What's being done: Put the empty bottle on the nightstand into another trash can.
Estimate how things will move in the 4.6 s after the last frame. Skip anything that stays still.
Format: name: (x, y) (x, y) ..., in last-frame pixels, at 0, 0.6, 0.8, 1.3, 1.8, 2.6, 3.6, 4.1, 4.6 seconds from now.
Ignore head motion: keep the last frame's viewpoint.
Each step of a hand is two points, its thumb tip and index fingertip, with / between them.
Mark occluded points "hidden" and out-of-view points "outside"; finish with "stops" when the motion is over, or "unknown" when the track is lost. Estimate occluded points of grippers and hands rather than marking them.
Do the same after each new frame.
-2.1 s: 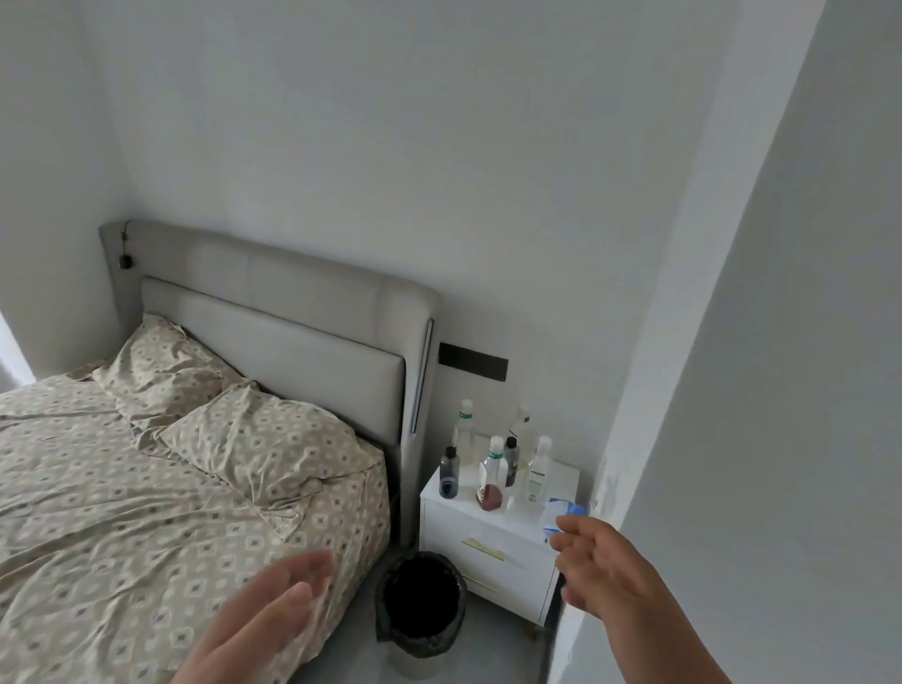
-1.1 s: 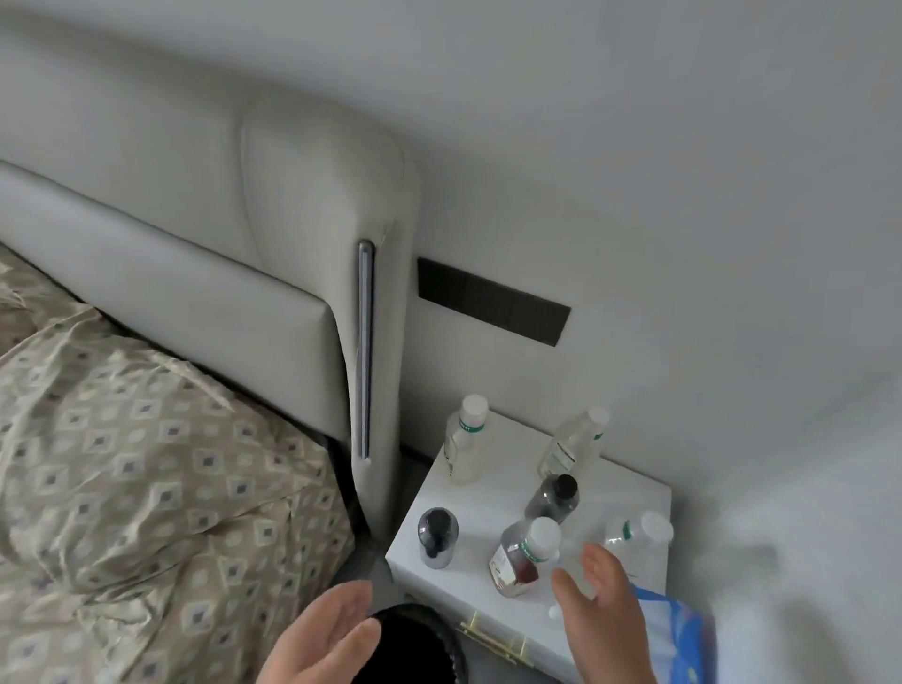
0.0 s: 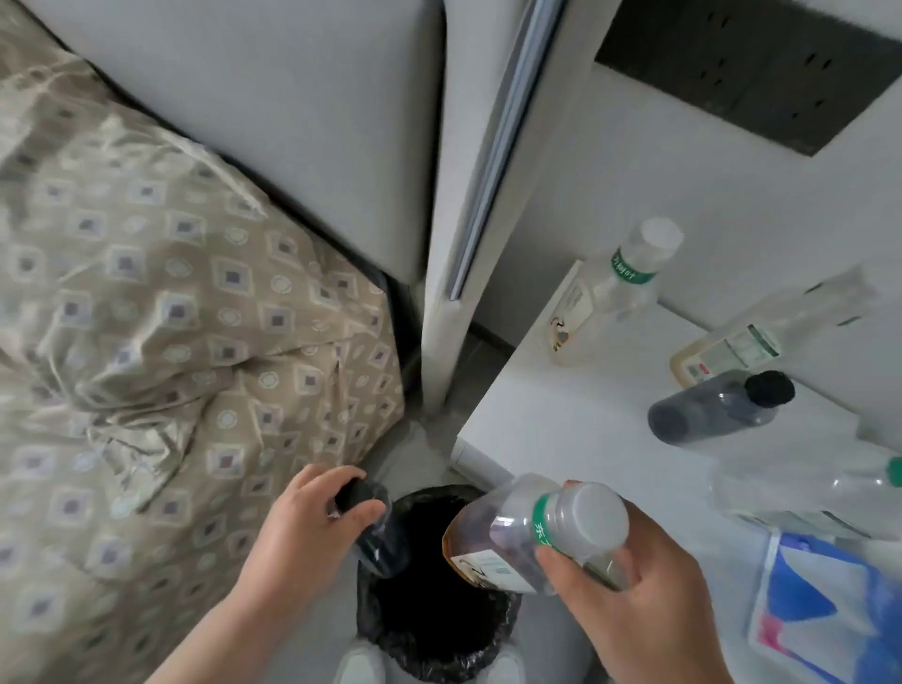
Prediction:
white-capped bottle with reddish tea: (524, 533) (487, 557) (486, 556) (453, 555) (446, 531) hidden (461, 580) stops
small dark bottle with black cap and white label: (716, 406) (716, 406) (716, 406) (716, 406) (716, 406) (716, 406) (441, 487) (425, 523) hidden
tiny clear vial: (707, 554) (707, 554) (707, 554) (707, 554) (707, 554) (707, 554) (592, 557) (483, 555) (483, 560)
left hand: (382, 504)/(376, 479) (418, 545)/(424, 539) (418, 537)/(423, 535) (393, 573)/(385, 528) (388, 566)/(378, 525) (673, 466)/(654, 407) (532, 514)/(490, 449) (437, 525)/(423, 517) (414, 539)/(412, 530)
right hand: (531, 577)/(562, 491) (476, 566)/(489, 535) (474, 563)/(486, 536) (447, 548)/(453, 528) (433, 528)/(443, 516) (730, 568)/(755, 576) (602, 545)/(591, 541) (492, 525)/(484, 528) (493, 529)/(486, 534)

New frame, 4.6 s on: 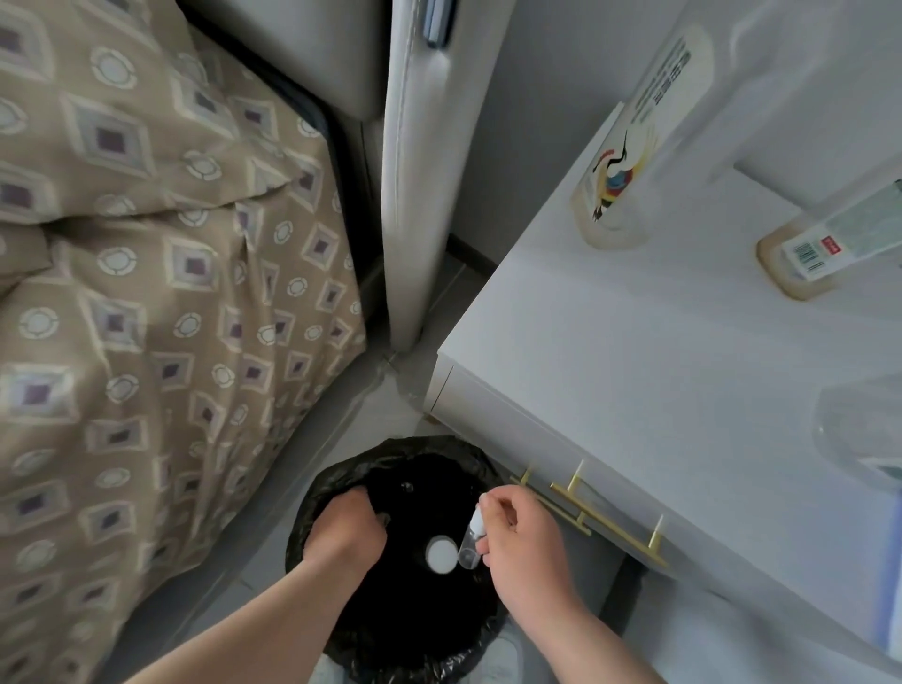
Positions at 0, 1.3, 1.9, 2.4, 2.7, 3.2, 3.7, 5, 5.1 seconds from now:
clear bottle with green neck band and bird label: (669, 134) (669, 134) (674, 94) (544, 284) (474, 387) (367, 543) (384, 494) hidden hidden
clear bottle with green label and amber residue: (834, 237) (834, 237) (834, 237) (856, 207) (873, 195) (524, 546) (434, 544) hidden hidden
left hand: (375, 506)/(374, 494) (401, 492)/(382, 441) outside unknown
right hand: (488, 492)/(477, 500) (452, 524)/(441, 521) outside outside outside (492, 620)/(576, 512) (425, 518)/(467, 470) outside outside

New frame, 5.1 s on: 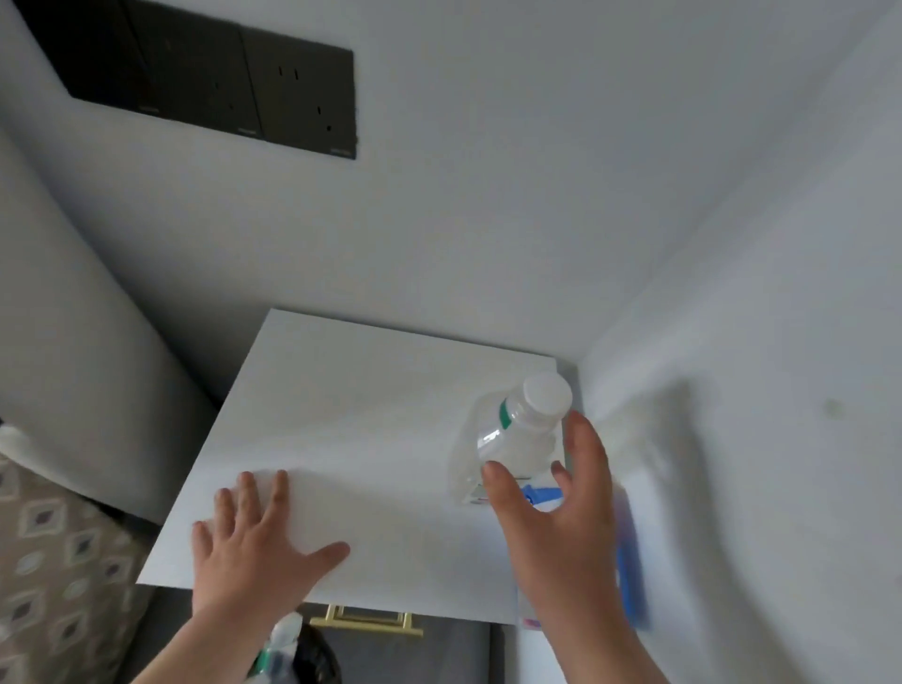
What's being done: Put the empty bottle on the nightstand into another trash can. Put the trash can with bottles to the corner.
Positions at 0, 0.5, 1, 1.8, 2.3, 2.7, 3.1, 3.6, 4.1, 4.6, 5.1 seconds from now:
large clear bottle with green label: (507, 441) (471, 429) outside outside hidden hidden hidden hidden hidden hidden hidden
trash can with black liner: (303, 657) (303, 657) (303, 657) outside hidden hidden hidden outside hidden hidden hidden
left hand: (353, 524)/(272, 455) (346, 531)/(274, 459) outside outside unknown
right hand: (486, 473)/(556, 401) (441, 457)/(484, 403) outside (262, 681)/(260, 681) unknown

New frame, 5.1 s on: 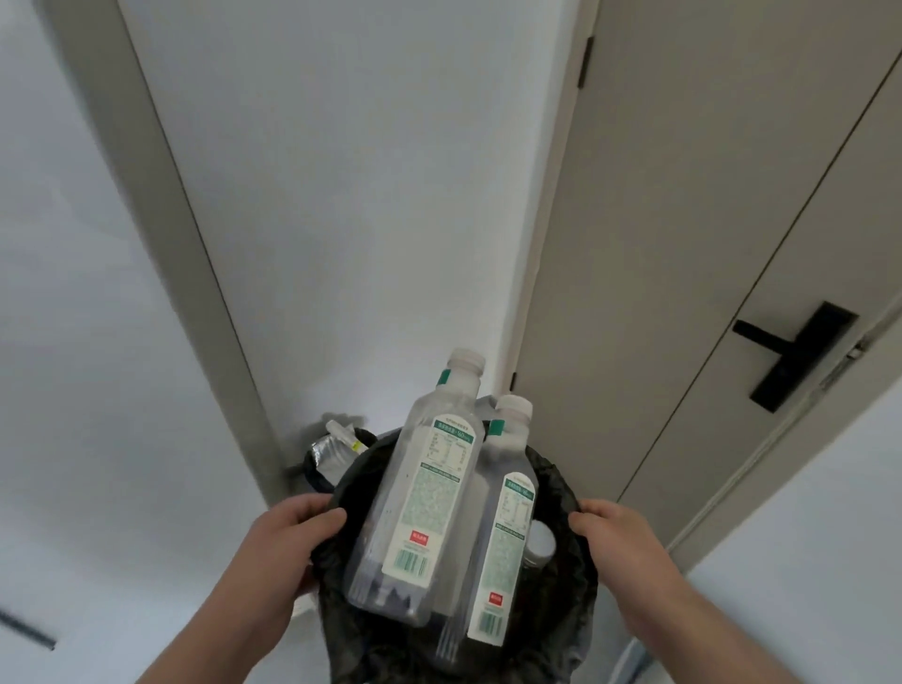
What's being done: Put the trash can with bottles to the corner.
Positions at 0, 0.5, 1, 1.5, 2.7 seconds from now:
white-capped bottle with reddish tea: (537, 544) (562, 357) (528, 292) (484, 322) (446, 405)
clear bottle with green label and amber residue: (492, 543) (535, 356) (511, 294) (473, 326) (435, 407)
large clear bottle with green label: (420, 496) (485, 343) (475, 301) (451, 343) (415, 419)
trash can with black liner: (455, 564) (512, 371) (499, 309) (464, 340) (430, 421)
left hand: (346, 517)/(357, 515) (446, 348)/(452, 347) (450, 306)/(456, 302) (429, 349)/(431, 343) (399, 430)/(396, 429)
right hand: (568, 524)/(551, 533) (581, 355)/(569, 358) (536, 299)/(527, 300) (494, 332)/(489, 334) (454, 404)/(450, 406)

